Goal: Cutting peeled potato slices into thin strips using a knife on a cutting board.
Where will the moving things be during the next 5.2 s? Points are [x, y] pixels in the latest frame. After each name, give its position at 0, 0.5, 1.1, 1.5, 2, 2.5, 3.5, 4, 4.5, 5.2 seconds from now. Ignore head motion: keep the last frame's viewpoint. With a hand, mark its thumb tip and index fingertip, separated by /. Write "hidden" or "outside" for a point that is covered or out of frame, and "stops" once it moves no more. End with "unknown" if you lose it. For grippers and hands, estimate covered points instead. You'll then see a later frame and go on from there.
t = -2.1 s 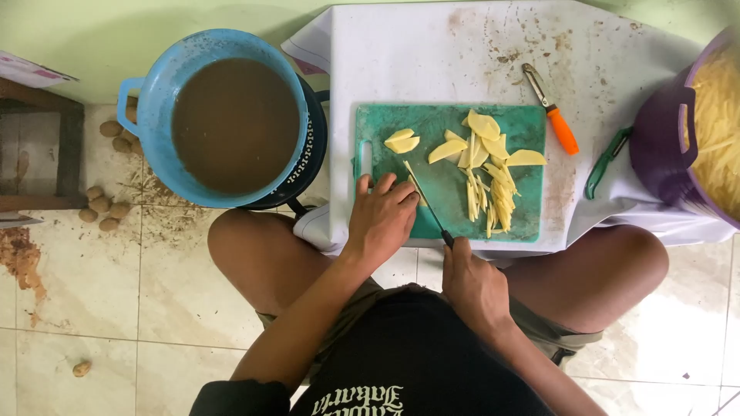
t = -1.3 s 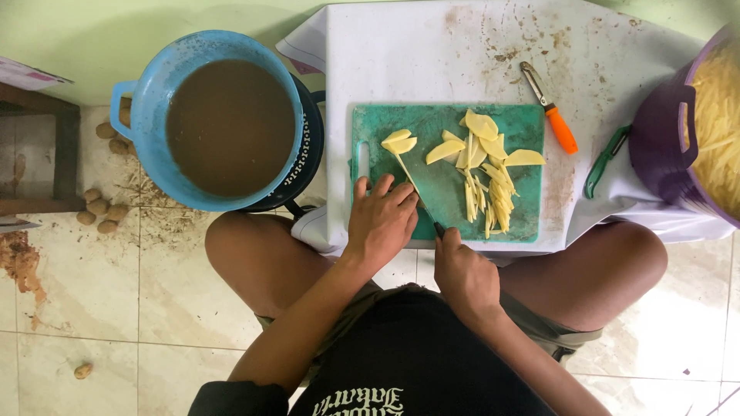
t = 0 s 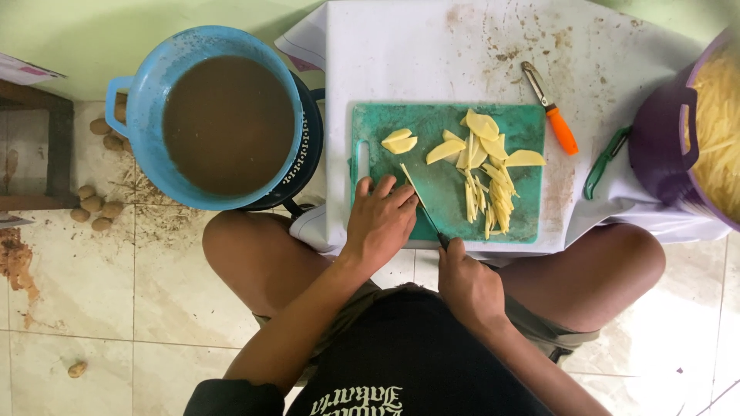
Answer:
black-handled kitchen knife: [434, 225] [454, 224] [433, 222] [443, 222] [432, 219] [439, 223] [451, 223] [474, 238] [454, 241] [462, 234]
peeled potato slice: [410, 190] [413, 196] [410, 193] [411, 194] [408, 193] [410, 191] [420, 192] [425, 183] [429, 189] hidden
left hand: [415, 199]/[411, 202] [414, 203]/[413, 205] [413, 203]/[412, 204] [412, 201]/[411, 204] [412, 202]/[411, 203] [408, 200]/[407, 202] [411, 201]/[417, 191] [461, 236]/[450, 203] [433, 208]/[436, 187] [396, 151]/[399, 133]
right hand: [443, 252]/[457, 256] [463, 258]/[478, 266] [445, 251]/[455, 255] [453, 253]/[466, 261] [443, 247]/[454, 252] [448, 252]/[463, 259] [463, 255]/[473, 259] [490, 266]/[503, 249] [471, 283]/[477, 265] [468, 280]/[480, 260]

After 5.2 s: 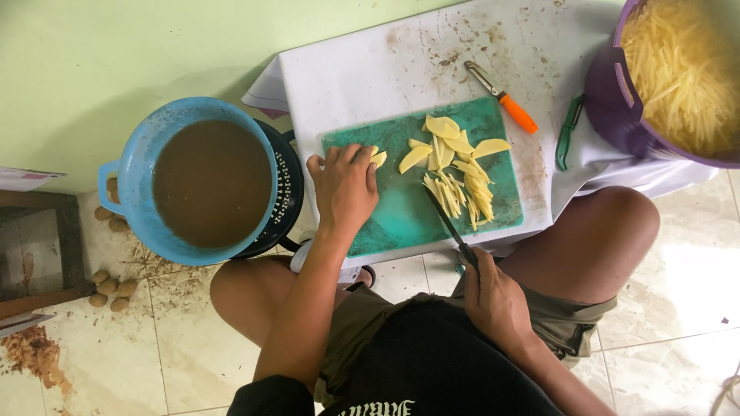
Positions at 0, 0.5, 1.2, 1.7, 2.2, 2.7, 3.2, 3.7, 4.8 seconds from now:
black-handled kitchen knife: [452, 230] [458, 229] [436, 244] [429, 238] [429, 240] [424, 234] [425, 238] stops
small peeled potato wedge: [370, 151] [380, 165] [402, 217] stops
left hand: [371, 167]/[370, 150] [371, 175]/[383, 168] [398, 211]/[395, 210] [398, 216]/[400, 213] [397, 218]/[399, 212] [395, 215]/[401, 214] [392, 217]/[400, 217] stops
right hand: [469, 273]/[476, 251] [476, 261]/[476, 249] [460, 281]/[460, 252] [447, 266]/[449, 243] [445, 267]/[448, 243] [438, 257]/[441, 239] [441, 263]/[442, 246] stops

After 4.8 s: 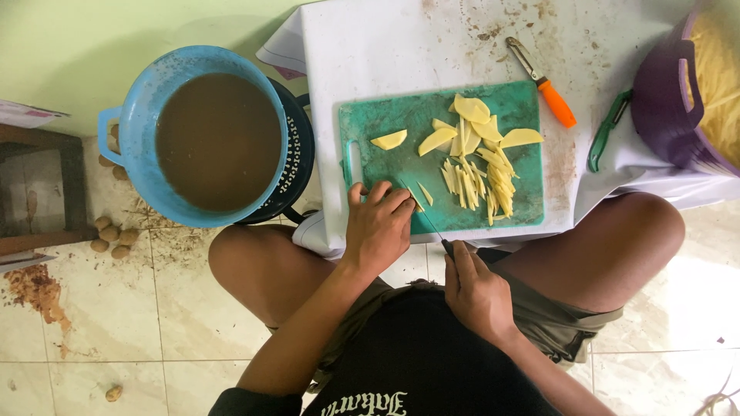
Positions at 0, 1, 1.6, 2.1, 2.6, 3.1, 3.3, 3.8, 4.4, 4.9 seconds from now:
black-handled kitchen knife: [437, 232] [433, 227] [438, 230] [454, 229] [441, 232] [435, 227] [442, 235] [470, 228] [466, 234] [466, 237]
small peeled potato wedge: [415, 202] [411, 204] [409, 203] [411, 201] [410, 202] [409, 202] [408, 201] [421, 192] [434, 195] hidden
left hand: [406, 208]/[413, 204] [406, 207]/[412, 204] [407, 204]/[410, 205] [404, 207]/[408, 200] [406, 208]/[407, 205] [408, 203]/[410, 205] [408, 207]/[407, 204] [422, 199]/[422, 194] [454, 238]/[443, 212] [464, 234]/[455, 196]
right hand: [449, 257]/[453, 240] [444, 249]/[447, 232] [450, 254]/[455, 239] [472, 266]/[477, 244] [459, 263]/[464, 244] [450, 254]/[456, 236] [460, 267]/[465, 246] [488, 267]/[492, 245] [482, 262]/[485, 234] [480, 269]/[485, 247]

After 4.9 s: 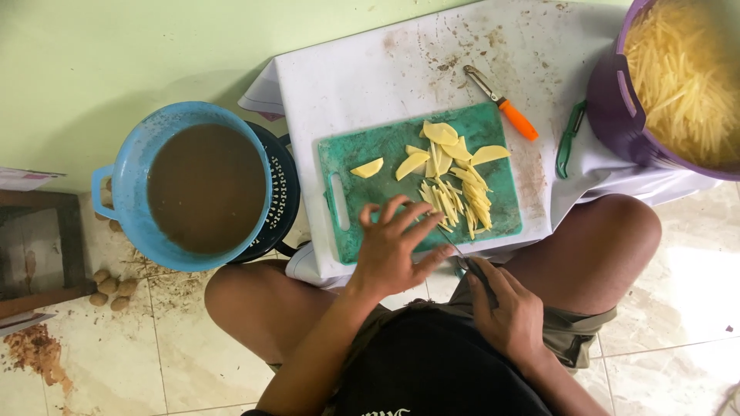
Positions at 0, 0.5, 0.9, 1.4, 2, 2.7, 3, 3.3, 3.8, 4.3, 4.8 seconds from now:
black-handled kitchen knife: [458, 252] [446, 248] [461, 236] [434, 242] [434, 241] [414, 242] [415, 241] [414, 240] [412, 230] [421, 235] [415, 238]
long peeled potato wedge: [368, 169] [375, 171] [381, 191] [388, 227] [394, 222] stops
left hand: [451, 249]/[441, 214] [371, 185]/[371, 162] [367, 200]/[382, 185] [379, 224]/[387, 208] [389, 210]/[391, 207] [390, 220]/[391, 216] stops
right hand: [475, 282]/[476, 259] [464, 286]/[466, 260] [480, 276]/[483, 251] [454, 267]/[451, 248] [448, 271]/[447, 248] [430, 267]/[423, 240] [431, 265]/[424, 239] [430, 263]/[423, 238] [428, 256]/[426, 229] [438, 264]/[435, 240] [432, 266]/[429, 240]

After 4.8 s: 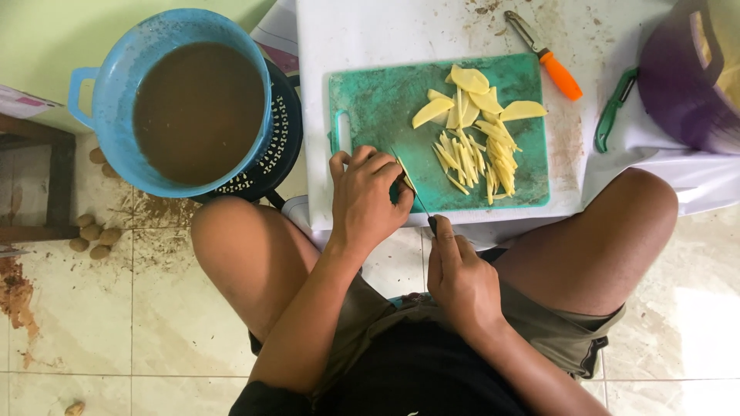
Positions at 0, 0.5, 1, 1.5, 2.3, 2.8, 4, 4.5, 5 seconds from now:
black-handled kitchen knife: [424, 208] [436, 206] [425, 209] [443, 201] [422, 208] [431, 206] [427, 210] [443, 209] [426, 210]
right hand: [440, 242]/[439, 212] [449, 240]/[452, 210] [437, 242]/[440, 212] [449, 234]/[458, 204] [434, 240]/[439, 210] [440, 236]/[446, 206] [438, 240]/[443, 213] [454, 244]/[459, 216] [438, 243]/[441, 214]

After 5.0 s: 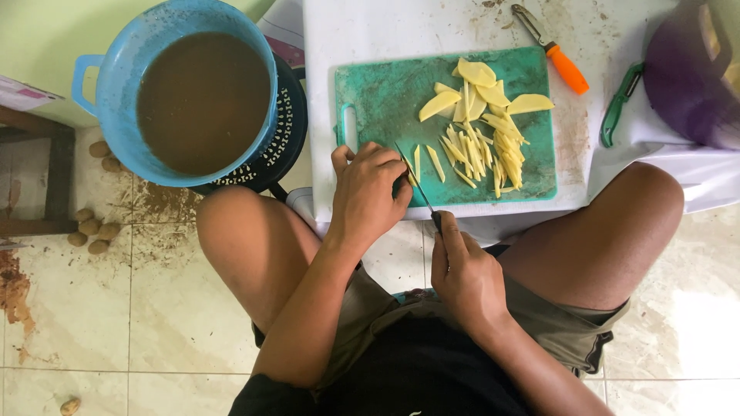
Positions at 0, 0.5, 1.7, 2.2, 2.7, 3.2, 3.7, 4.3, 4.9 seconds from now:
black-handled kitchen knife: [429, 205] [441, 204] [430, 204] [428, 206] [432, 198] [430, 204] [426, 203] [467, 204] [466, 195]
left hand: [403, 179]/[406, 175] [401, 177]/[404, 178] [402, 180]/[403, 179] [401, 181]/[402, 178] [400, 177]/[402, 177] [400, 180]/[400, 180] [398, 181]/[400, 178] [401, 170]/[404, 172] [437, 181]/[441, 175]
right hand: [441, 238]/[444, 208] [454, 237]/[458, 210] [444, 238]/[448, 210] [440, 237]/[444, 211] [443, 230]/[445, 202] [444, 236]/[446, 207] [439, 234]/[443, 205] [480, 239]/[483, 213] [480, 231]/[478, 203]

